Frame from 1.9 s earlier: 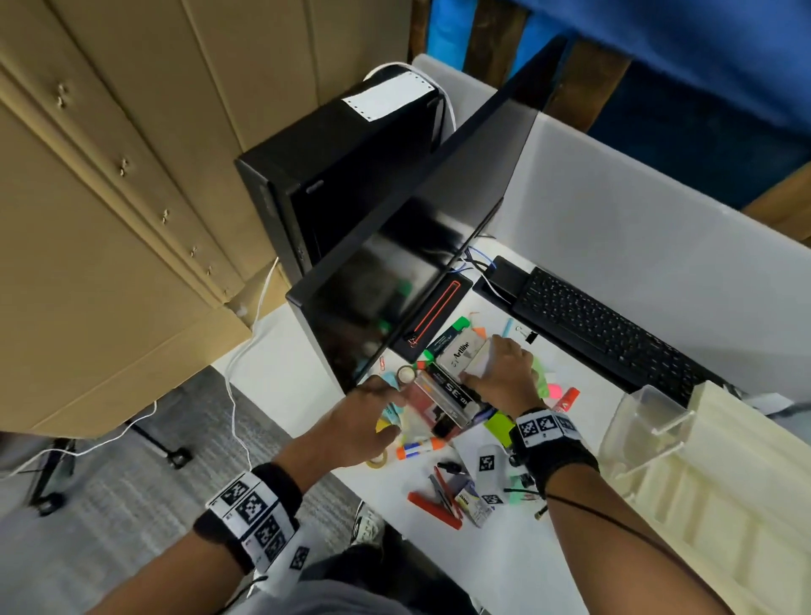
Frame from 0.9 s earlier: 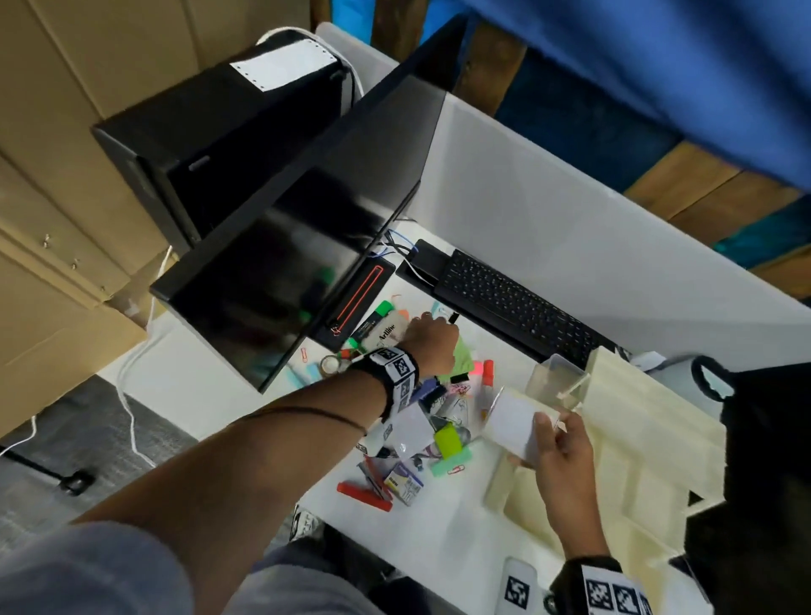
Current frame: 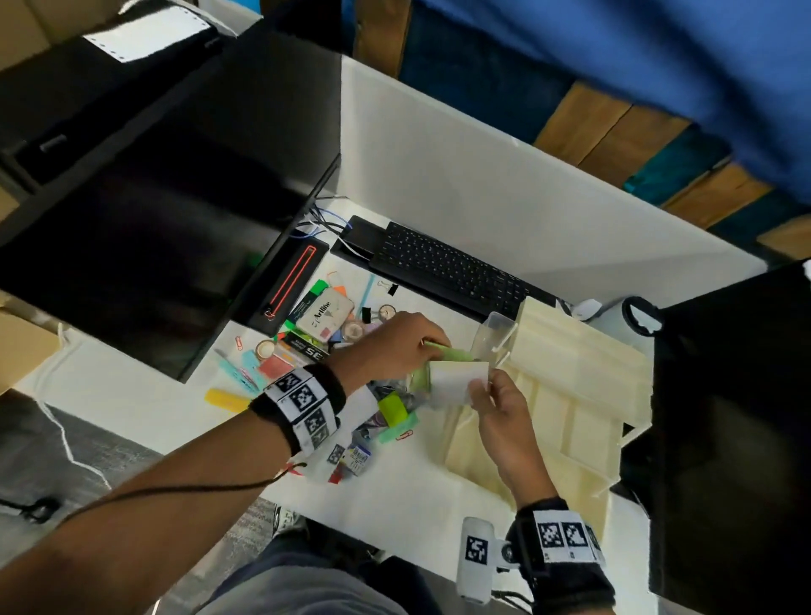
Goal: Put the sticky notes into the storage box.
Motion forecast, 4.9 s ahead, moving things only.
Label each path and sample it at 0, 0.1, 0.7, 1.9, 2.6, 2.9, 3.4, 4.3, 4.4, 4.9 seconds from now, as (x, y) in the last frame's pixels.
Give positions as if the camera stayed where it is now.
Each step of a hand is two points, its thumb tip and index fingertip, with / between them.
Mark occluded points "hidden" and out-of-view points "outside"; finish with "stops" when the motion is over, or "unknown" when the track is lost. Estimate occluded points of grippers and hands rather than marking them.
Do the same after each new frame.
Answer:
white sticky note pad: (456, 383) (465, 394) (516, 494) hidden (479, 434) (479, 434) hidden hidden hidden hidden
pale green sticky note pad: (445, 354) (465, 373) hidden hidden hidden hidden hidden hidden hidden hidden
lime and white sticky note stack: (380, 407) (380, 407) (380, 407) (380, 407) (387, 409) (388, 406) (421, 393) (333, 411) (335, 417) (370, 428)
left hand: (438, 350)/(447, 349) (452, 361)/(464, 366) (471, 458)/(451, 446) (443, 433)/(431, 429) (346, 400)/(359, 396) (341, 400)/(358, 383) (351, 391)/(360, 385) (288, 362)/(299, 361) (279, 367)/(278, 364) (270, 369)/(256, 368)
right hand: (476, 382)/(469, 373) (481, 392)/(480, 383) (534, 480)/(523, 469) (497, 455)/(502, 475) (383, 419)/(389, 397) (384, 421)/(387, 402) (412, 396)/(411, 387) (340, 399)/(340, 395) (344, 406)/(339, 390) (376, 417)/(371, 405)

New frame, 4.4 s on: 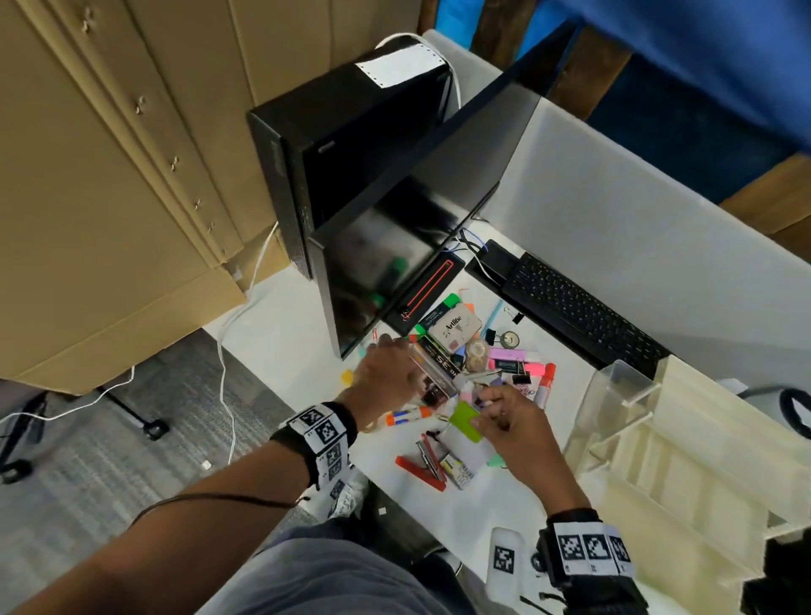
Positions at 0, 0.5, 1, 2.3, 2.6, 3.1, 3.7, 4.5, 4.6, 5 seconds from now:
lime and white sticky note stack: (465, 429) (492, 448) (506, 435) (504, 424) (507, 428) (511, 438) (572, 485) (589, 493) stops
reddish sticky note pad: hidden (412, 375) (422, 389) (420, 390) (423, 392) (421, 395) (552, 464) hidden hidden hidden
left hand: (414, 367)/(410, 363) (405, 367)/(391, 362) (429, 337)/(417, 352) (436, 400)/(405, 368) (431, 420)/(400, 369) (434, 424)/(405, 366) (578, 522)/(574, 427) (569, 514)/(574, 510) (565, 513)/(576, 512) (569, 509)/(570, 504)
right hand: (475, 420)/(477, 404) (501, 440)/(501, 427) (522, 432)/(521, 420) (519, 410)/(516, 403) (518, 412)/(518, 401) (524, 423)/(520, 412) (593, 478)/(581, 458) (604, 489)/(604, 488) (601, 479)/(610, 477) (602, 469)/(615, 480)

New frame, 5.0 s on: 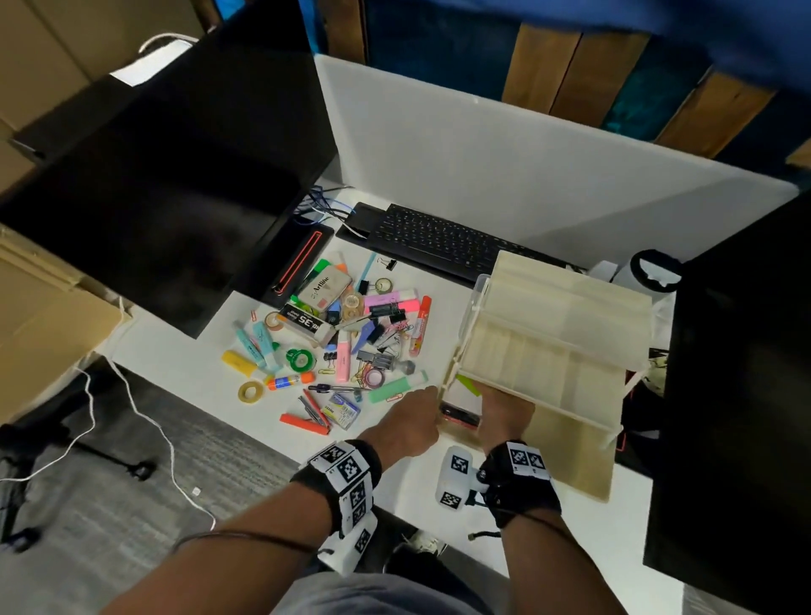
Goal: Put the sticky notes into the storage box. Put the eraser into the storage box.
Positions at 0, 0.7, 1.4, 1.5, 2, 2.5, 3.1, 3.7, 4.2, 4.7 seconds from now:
beige Artline box: (324, 288) (324, 288) (331, 282) (333, 281) (334, 281) (367, 330) (503, 434) (504, 416) (519, 418) (523, 419)
black and white box marked 35: (305, 323) (305, 323) (305, 323) (305, 323) (305, 323) (310, 327) (341, 325) (418, 399) (496, 443) (581, 462)
left hand: (430, 416)/(434, 412) (409, 399)/(408, 388) (324, 298)/(307, 278) (325, 301)/(308, 282) (319, 287)/(313, 292) (292, 344)/(315, 313) (333, 342)/(351, 309) (402, 413)/(428, 383) (471, 449)/(507, 423) (549, 462)/(559, 442)
right hand: (465, 373)/(481, 380) (459, 399)/(475, 412) (338, 374)/(346, 371) (329, 376)/(334, 368) (329, 333)/(340, 330) (365, 324)/(362, 327) (513, 428)/(503, 435) (503, 422)/(513, 425) (525, 422)/(527, 434) (551, 472)/(586, 475)

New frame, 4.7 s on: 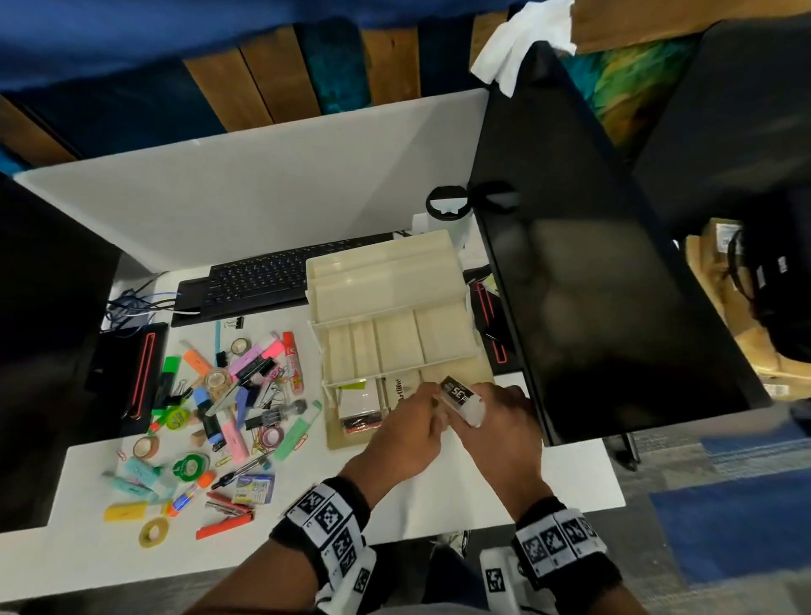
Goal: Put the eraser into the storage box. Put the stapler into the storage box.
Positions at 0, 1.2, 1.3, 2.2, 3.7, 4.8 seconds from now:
black and white box marked 35: (460, 398) (468, 390) (467, 393) (444, 390) (464, 377) (464, 377)
red stapler: (226, 520) (226, 520) (226, 520) (226, 520) (229, 522) (322, 448)
blue stapler: (241, 406) (241, 406) (241, 406) (241, 406) (212, 396) (435, 394)
left hand: (440, 414)/(443, 391) (472, 414)/(468, 393) (472, 421)/(470, 394) (393, 430)/(385, 426) (199, 567)/(220, 495) (321, 428)/(321, 444)
right hand: (447, 421)/(474, 405) (474, 421)/(476, 406) (473, 419)/(475, 405) (419, 417)/(412, 409) (208, 410)/(211, 393) (433, 400)/(442, 420)

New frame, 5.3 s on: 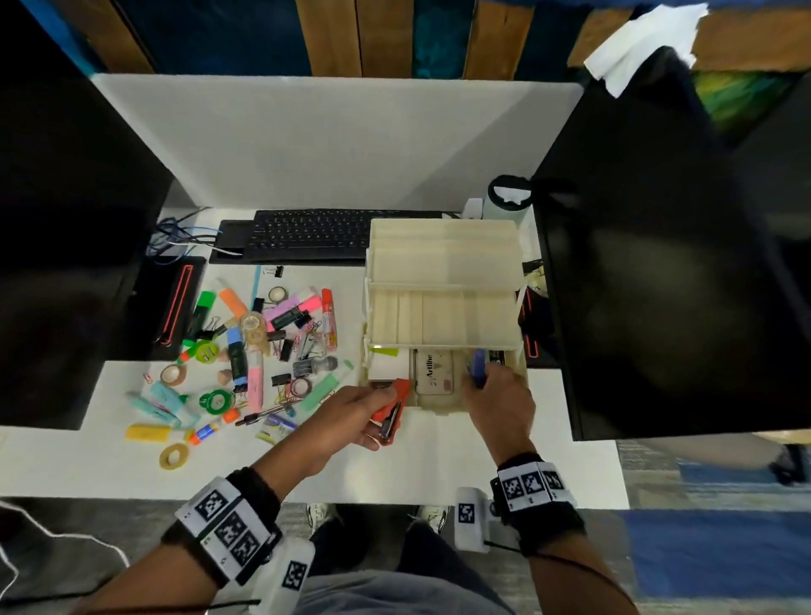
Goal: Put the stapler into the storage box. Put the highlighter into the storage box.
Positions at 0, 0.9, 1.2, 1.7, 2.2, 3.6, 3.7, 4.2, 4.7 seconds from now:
red stapler: (392, 408) (445, 376) (462, 371) (465, 364) (458, 361) (465, 368) stops
mint green highlighter: (324, 387) (324, 387) (324, 387) (324, 387) (324, 387) (300, 390) (299, 378) (317, 327) (427, 263)
pastel pink highlighter: (255, 382) (255, 382) (255, 382) (255, 382) (255, 382) hidden hidden (244, 346) (331, 269)
left hand: (392, 389)/(400, 411) (445, 375)/(442, 401) (465, 369)/(467, 393) (461, 368)/(464, 384) (472, 368)/(471, 372) (252, 375)/(239, 372) (248, 369)/(240, 371) (250, 355)/(236, 372) (316, 278)/(330, 279)
right hand: (468, 370)/(479, 383) (472, 383)/(465, 377) (462, 373)/(455, 363) (482, 376)/(478, 370) (492, 386)/(487, 381) (312, 411)/(310, 391) (303, 398)/(301, 380) (315, 323)/(330, 314) (457, 267)/(452, 258)

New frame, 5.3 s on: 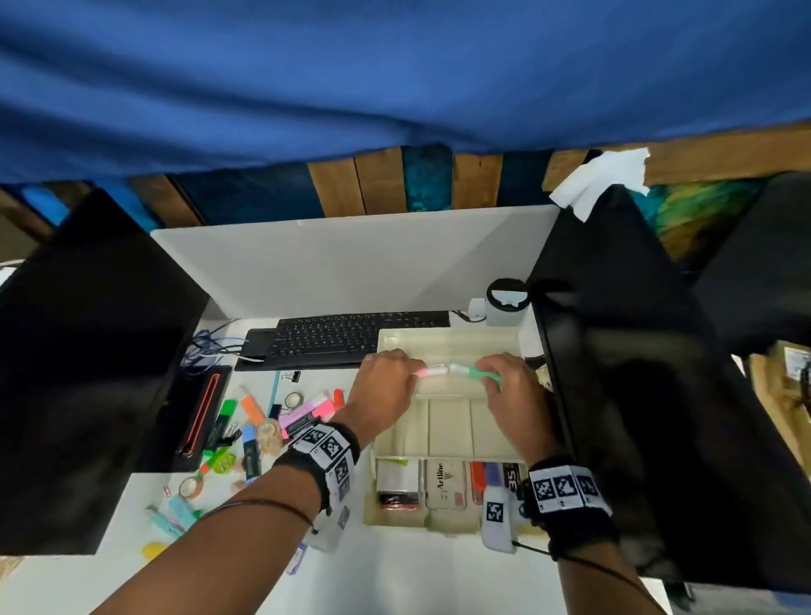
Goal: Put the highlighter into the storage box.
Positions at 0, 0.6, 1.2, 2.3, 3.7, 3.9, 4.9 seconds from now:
pastel pink highlighter: (430, 372) (428, 367) (430, 366) (411, 364) stops
lilac highlighter: (302, 410) (302, 410) (302, 410) (302, 410) (297, 431) (295, 423) (526, 408)
black highlighter with blue cap: (251, 450) (251, 450) (251, 450) (247, 440) (268, 441) (264, 435) (434, 442)
left hand: (412, 375)/(426, 367) (408, 369)/(417, 373) (406, 369)/(418, 372) (239, 482)/(250, 470) (247, 459)/(229, 466) (239, 451)/(225, 468) (412, 458)/(428, 439)
right hand: (488, 383)/(477, 367) (469, 381)/(464, 367) (472, 376)/(467, 354) (317, 394)/(307, 390) (313, 431)/(303, 426) (301, 422)/(297, 411) (522, 382)/(504, 385)

